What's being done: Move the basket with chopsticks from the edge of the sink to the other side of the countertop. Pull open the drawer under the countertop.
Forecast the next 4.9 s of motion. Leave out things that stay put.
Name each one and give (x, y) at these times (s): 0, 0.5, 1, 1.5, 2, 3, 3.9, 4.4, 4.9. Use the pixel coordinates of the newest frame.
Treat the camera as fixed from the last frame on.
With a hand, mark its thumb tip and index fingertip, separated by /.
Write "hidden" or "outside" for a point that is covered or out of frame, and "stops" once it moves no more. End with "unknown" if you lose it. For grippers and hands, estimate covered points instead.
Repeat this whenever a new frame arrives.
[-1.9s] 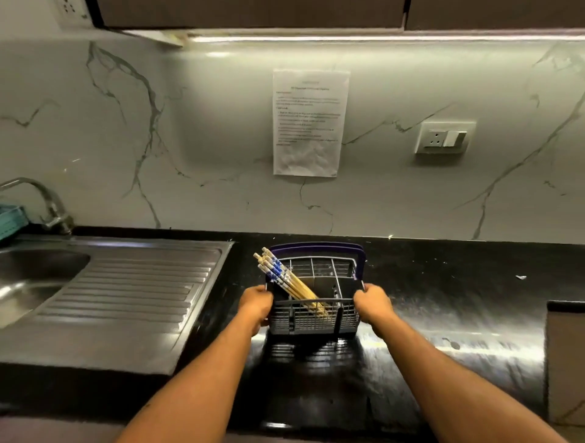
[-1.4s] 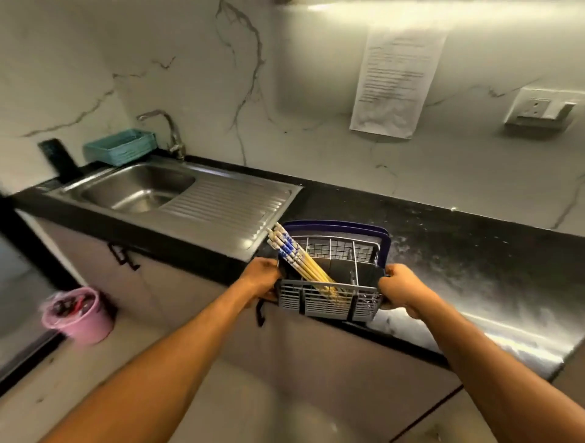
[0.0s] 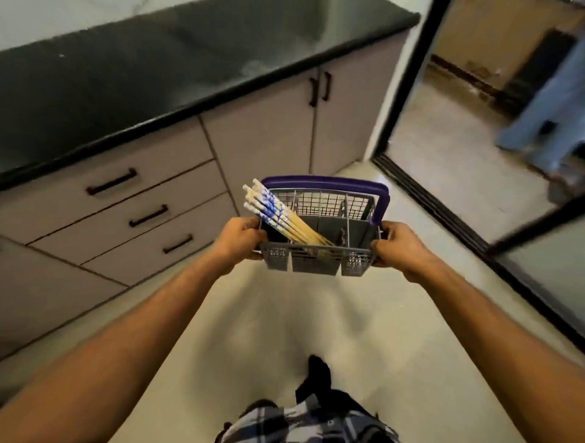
grey cutlery basket with purple handle: (319, 232) (160, 123) (84, 56) (87, 38) stops
kitchen drawer with black handle: (112, 181) (112, 181) (112, 181) (112, 181) (112, 181) (112, 181) (116, 199) (127, 217) (104, 194)
left hand: (264, 237)/(276, 233) (102, 146)/(105, 138) (31, 71)/(40, 68) (39, 45)/(51, 42) (16, 37)/outside (109, 164)/(105, 166) (116, 210)/(128, 202) (166, 258)/(165, 248) (118, 199)/(119, 195)
right hand: (368, 248)/(363, 232) (203, 111)/(195, 106) (133, 48)/(123, 48) (127, 30)/(121, 30) (114, 8)/(132, 5) (179, 117)/(177, 110) (206, 146)/(200, 132) (238, 188)/(228, 175) (222, 195)/(223, 180)

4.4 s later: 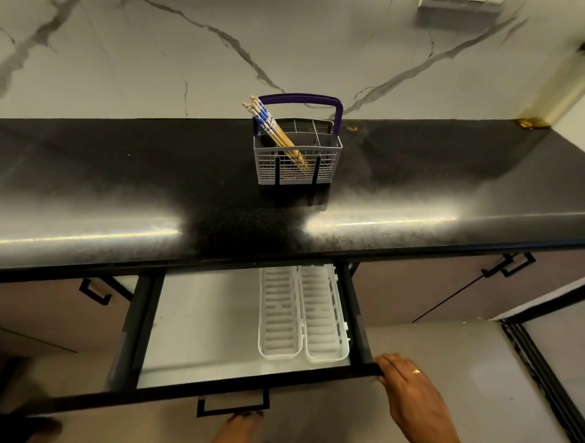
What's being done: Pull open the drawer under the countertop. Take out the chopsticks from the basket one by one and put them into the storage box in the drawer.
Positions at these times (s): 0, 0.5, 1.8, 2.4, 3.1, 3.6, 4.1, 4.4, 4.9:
kitchen drawer with black handle: (239, 347) (251, 342) stops
white plastic hinged storage box: (303, 311) (303, 311) (310, 347) (308, 341) stops
pair of wooden chopsticks with blue-white tops: hidden hidden hidden hidden hidden (262, 111) (283, 12) outside (333, 74)
left hand: outside/(265, 437) (249, 352)/(250, 341) (257, 342)/(243, 325) (252, 126)/(255, 131) (239, 144)/(243, 145) (231, 134)/(235, 135) outside outside (319, 27)/outside
right hand: (385, 395)/(379, 369) (377, 431)/(379, 393) (349, 352)/(347, 346) (280, 129)/(280, 132) (272, 126)/(278, 128) (274, 116)/(276, 123) (283, 14)/(282, 19) (294, 4)/(292, 10) (323, 103)/(310, 100)

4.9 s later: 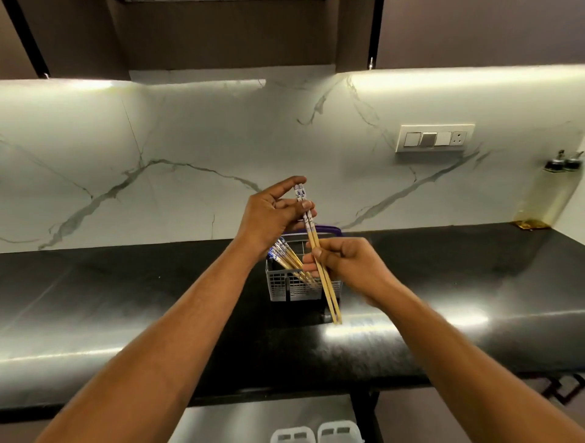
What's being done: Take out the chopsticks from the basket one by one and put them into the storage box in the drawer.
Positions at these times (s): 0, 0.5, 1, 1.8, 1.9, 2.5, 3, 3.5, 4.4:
pair of wooden chopsticks with blue-white tops: (318, 254) (343, 397) outside outside outside outside outside stops
left hand: (310, 208)/(305, 182) (338, 344)/(336, 319) (325, 424)/(313, 398) (280, 412)/(276, 402) (281, 414)/(277, 403) (279, 407)/(278, 399) (272, 297)/(275, 296) (269, 248)/(273, 254) (284, 161)/(287, 164)
right hand: (318, 255)/(309, 252) (342, 391)/(334, 387) outside outside outside outside (323, 380)/(318, 379) (301, 289)/(299, 287) (302, 216)/(297, 212)

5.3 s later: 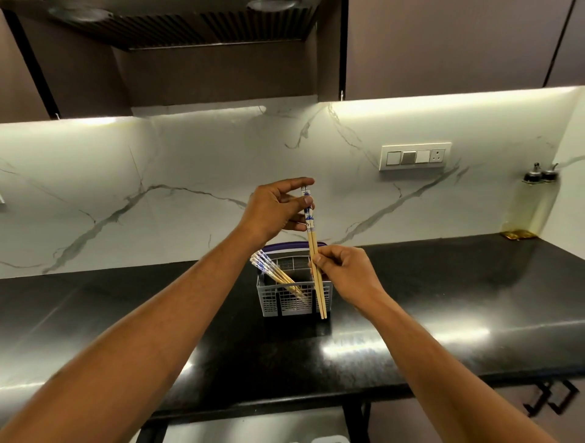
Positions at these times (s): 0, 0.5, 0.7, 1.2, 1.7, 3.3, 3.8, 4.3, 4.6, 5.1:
pair of wooden chopsticks with blue-white tops: (314, 253) (321, 355) outside outside outside hidden hidden hidden hidden hidden
left hand: (308, 203)/(311, 182) (310, 308)/(310, 290) (287, 368)/(290, 360) (265, 413)/(271, 411) (269, 399)/(276, 399) unknown
right hand: (316, 257)/(309, 255) (326, 370)/(318, 375) outside outside outside unknown

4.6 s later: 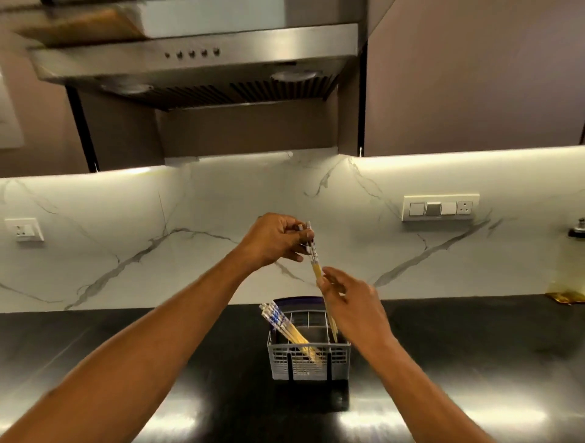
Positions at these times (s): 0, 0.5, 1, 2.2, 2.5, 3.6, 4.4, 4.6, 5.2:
pair of wooden chopsticks with blue-white tops: (322, 279) (315, 294) (297, 328) outside outside outside hidden hidden hidden
left hand: (309, 235)/(311, 237) (317, 230)/(318, 207) (289, 257)/(293, 240) outside outside outside (259, 335)/(263, 333) (269, 318)/(267, 326) (273, 310)/(277, 319)
right hand: (319, 280)/(320, 269) (312, 277)/(304, 273) (293, 309)/(284, 305) outside outside outside (306, 381)/(304, 396) (288, 337)/(287, 347) (296, 340)/(295, 346)

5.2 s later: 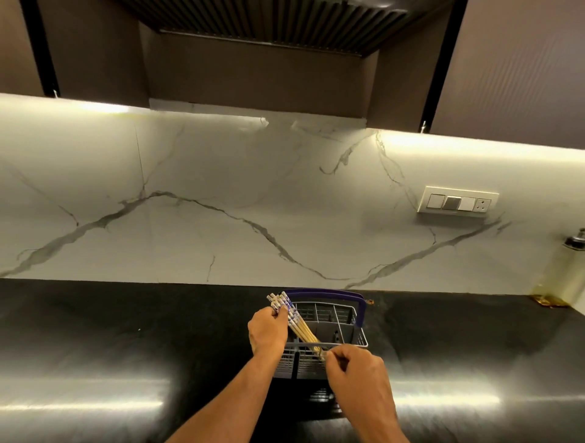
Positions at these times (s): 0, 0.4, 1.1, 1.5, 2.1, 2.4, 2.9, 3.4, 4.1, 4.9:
pair of wooden chopsticks with blue-white tops: hidden (299, 326) (346, 275) (403, 319) outside outside outside outside outside outside
left hand: (284, 306)/(288, 317) (277, 298)/(281, 311) (317, 220)/(318, 229) (366, 235)/(365, 239) (372, 363)/(373, 365) outside outside outside outside outside
right hand: (326, 351)/(323, 358) (323, 349)/(322, 352) (360, 303)/(352, 293) (361, 301)/(352, 301) (380, 438)/(372, 438) outside outside outside outside outside

